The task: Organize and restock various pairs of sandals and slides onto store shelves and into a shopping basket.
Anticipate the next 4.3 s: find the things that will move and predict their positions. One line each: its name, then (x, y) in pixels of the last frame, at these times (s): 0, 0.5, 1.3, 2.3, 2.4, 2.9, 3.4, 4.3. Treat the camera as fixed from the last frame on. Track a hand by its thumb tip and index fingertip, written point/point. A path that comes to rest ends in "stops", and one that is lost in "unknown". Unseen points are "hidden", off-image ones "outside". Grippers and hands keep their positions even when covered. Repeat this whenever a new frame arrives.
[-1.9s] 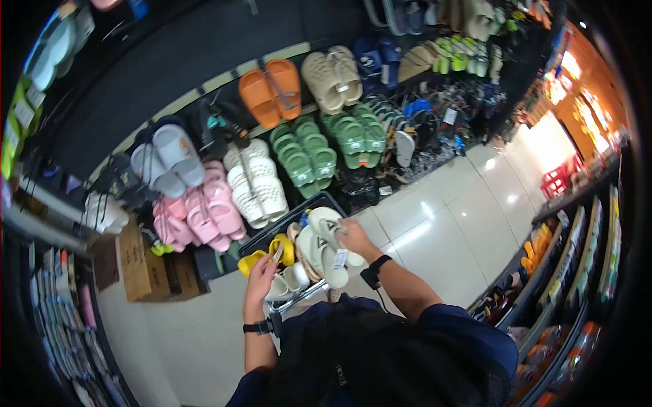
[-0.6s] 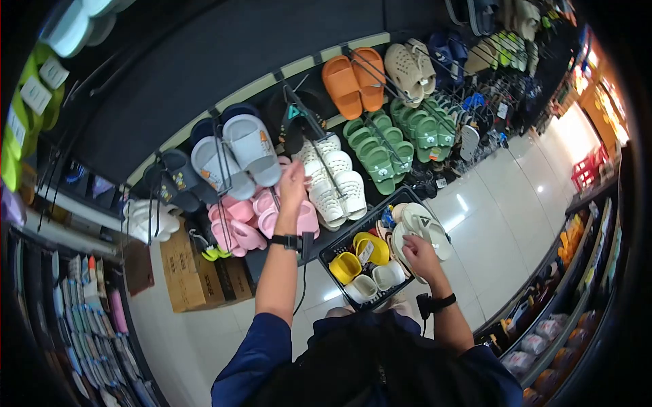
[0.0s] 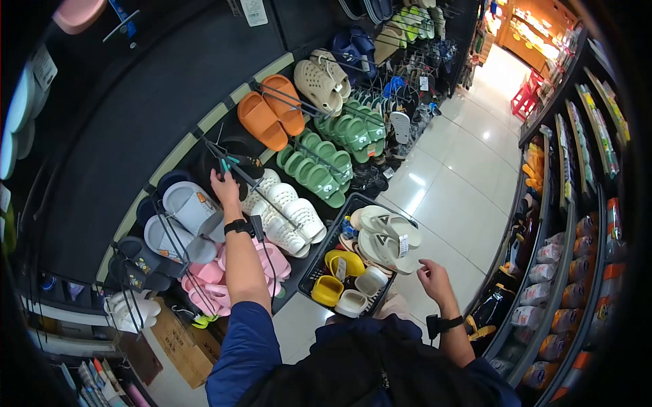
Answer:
black flip-flops with teal logos: (232, 163) (257, 182) (332, 252) (369, 243) (368, 242) (370, 244) (373, 239) (373, 239)
left hand: (226, 168)/(214, 165) (240, 183)/(241, 184) (299, 253)/(303, 255) (348, 256)/(337, 250) (348, 257)/(336, 253) (341, 294)/(332, 288) (298, 359)/(290, 349) outside
right hand: (420, 269)/(421, 260) (411, 266)/(412, 255) (402, 266)/(401, 255) (407, 246)/(407, 227) (409, 246)/(409, 226) (408, 230)/(403, 218) (351, 307)/(343, 301) (249, 377)/(241, 369)

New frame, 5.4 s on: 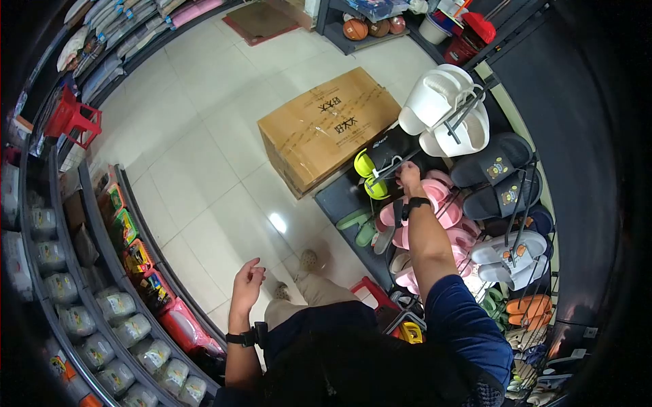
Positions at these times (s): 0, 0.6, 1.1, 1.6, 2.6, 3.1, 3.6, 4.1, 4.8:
black clogs with lime straps: (382, 163) (336, 222) (330, 274) (367, 355) outside (426, 404) (445, 401) outside (440, 406)
left hand: (261, 266)/(259, 258) (256, 268)/(256, 257) (282, 267)/(289, 255) (344, 347)/(357, 338) outside outside (457, 405)/(452, 404) outside outside
right hand: (401, 159)/(398, 159) (353, 213)/(348, 216) (343, 280)/(338, 280) (365, 374)/(365, 371) outside outside outside outside outside/(465, 404)

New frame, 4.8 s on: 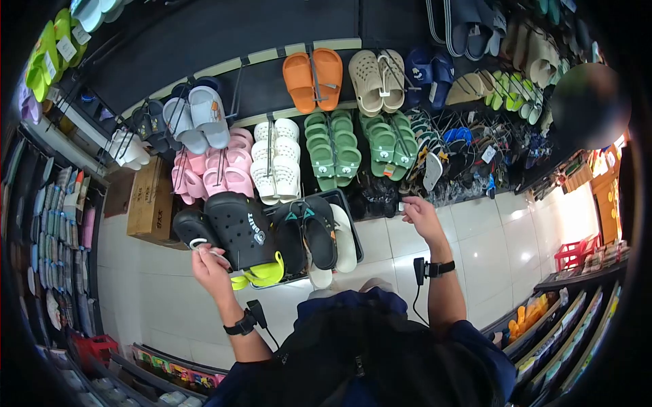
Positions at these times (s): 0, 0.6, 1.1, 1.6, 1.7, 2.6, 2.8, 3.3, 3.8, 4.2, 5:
black clogs with lime straps: (230, 238) (261, 242) (281, 247) (286, 239) (285, 234) (258, 247) (251, 267) (234, 307) (221, 309) (219, 304) (327, 184)
beige perforated clogs: (377, 80) (377, 80) (372, 82) (391, 95) (393, 101) (358, 154) (309, 156) (252, 136) (255, 111) (259, 91) (255, 95)
left hand: (200, 245)/(211, 244) (234, 254)/(243, 251) (260, 263)/(267, 258) (261, 249)/(270, 245) (261, 243)/(270, 240) (234, 255)/(243, 252) (225, 282)/(234, 278) (211, 326)/(219, 321) (198, 327)/(205, 323) (195, 322)/(204, 319) (324, 178)/(330, 177)
right hand: (405, 204)/(403, 199) (385, 102)/(389, 99) (375, 90)/(379, 89) (396, 106)/(398, 99) (400, 114)/(404, 104) (371, 164)/(371, 149) (326, 165)/(324, 150) (256, 146)/(261, 132) (248, 113)/(258, 111) (256, 110)/(256, 104) (377, 157)/(371, 151)

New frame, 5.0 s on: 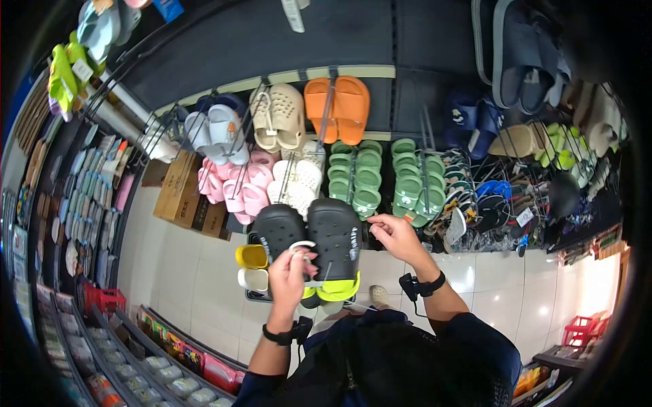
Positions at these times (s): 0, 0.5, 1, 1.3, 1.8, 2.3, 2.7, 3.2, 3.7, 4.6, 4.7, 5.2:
black clogs with lime straps: (311, 246) (407, 196) (414, 159) (410, 132) stops
beige slides with cartoon print: hidden hidden hidden (605, 119) (605, 119) (605, 119) (605, 119) (605, 119) (605, 119) hidden hidden (578, 186)
left hand: (298, 250)/(308, 247) (408, 178)/(413, 183) (416, 136)/(419, 137) (409, 114)/(414, 114) (411, 149)/(404, 145) (398, 276)/(399, 272) (410, 309)/(411, 305) (515, 266)/(513, 262) (552, 241)/(550, 235) (545, 218)/(544, 214) (547, 219)/(547, 215) (569, 222)/(563, 192)
right hand: (373, 228)/(370, 218) (449, 227)/(449, 217) (473, 239)/(472, 230) (480, 253)/(482, 244) (475, 259)/(477, 250) (454, 288)/(455, 274) (468, 321)/(467, 315) (555, 276)/(556, 267) (609, 170)/(615, 154) unknown

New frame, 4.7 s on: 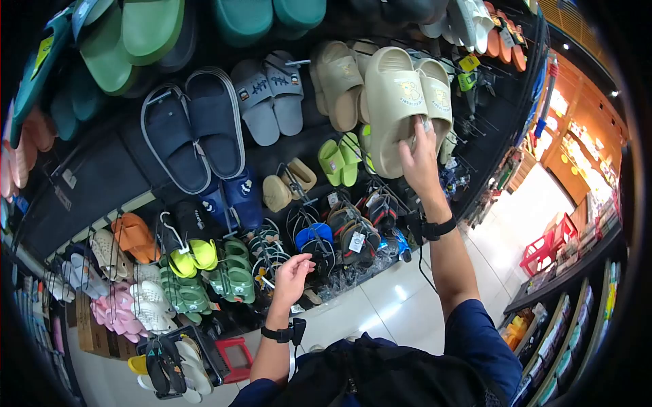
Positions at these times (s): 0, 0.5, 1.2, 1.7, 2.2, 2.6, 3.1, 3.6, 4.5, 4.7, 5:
beige slides with cartoon print: (407, 107) (318, 208) (294, 218) (296, 212) (296, 215) (304, 221) (263, 295) (191, 384) (132, 367) (132, 365) (137, 367)
beige slides with cartoon print: (343, 83) (343, 83) (343, 83) (352, 81) (385, 91) (407, 104) (331, 232) (251, 326) (177, 339) stops
left hand: (306, 259)/(311, 253) (322, 253)/(305, 225) (291, 252)/(279, 230) (299, 249)/(280, 229) (301, 254)/(281, 233) (310, 259)/(289, 239) (280, 328)/(252, 316) (211, 394)/(195, 392) (139, 382)/(141, 376) (136, 382)/(140, 379) (142, 384)/(146, 381)
right hand: (404, 140)/(417, 113) (331, 249)/(337, 220) (352, 207)/(344, 190) (352, 99)/(354, 83) (385, 113)/(388, 99) (412, 131)/(416, 119) (359, 247)/(347, 235) (272, 327)/(269, 325) (183, 350)/(177, 340) (179, 349)/(175, 339) (177, 350)/(172, 341)

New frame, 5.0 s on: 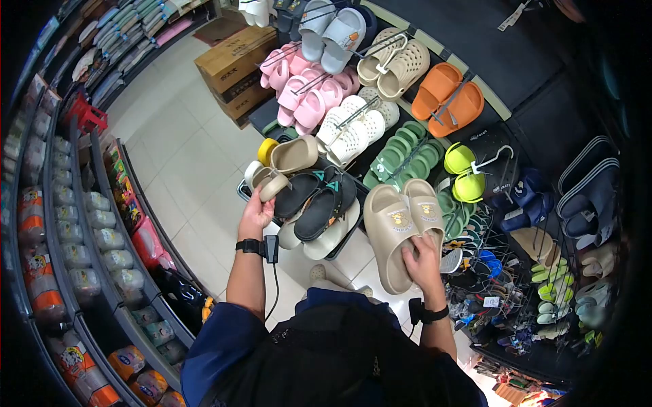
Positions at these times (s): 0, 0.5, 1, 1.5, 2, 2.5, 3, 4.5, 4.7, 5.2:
beige slides with cartoon print: (403, 232) (351, 208) (326, 194) (331, 199) stops
beige slides with cartoon print: (598, 263) (598, 263) (598, 263) (598, 263) (598, 263) (598, 263) (598, 263) (601, 299) (596, 317) (576, 341)
left hand: (259, 179)/(268, 182) (251, 195)/(264, 201) (280, 216)/(286, 217) (286, 223)/(290, 237) (379, 245)/(366, 253) (484, 310)/(481, 309) (526, 334)/(526, 332) (546, 315)/(546, 313) (542, 326)/(542, 324) (527, 342)/(526, 339)
right hand: (406, 247)/(411, 235) (353, 213)/(360, 196) (320, 207)/(332, 191) (331, 225)/(329, 204) (419, 266)/(421, 248) (492, 338)/(498, 325) (547, 345)/(555, 337) (594, 303)/(600, 302) (589, 322)/(595, 321) (565, 349)/(573, 347)

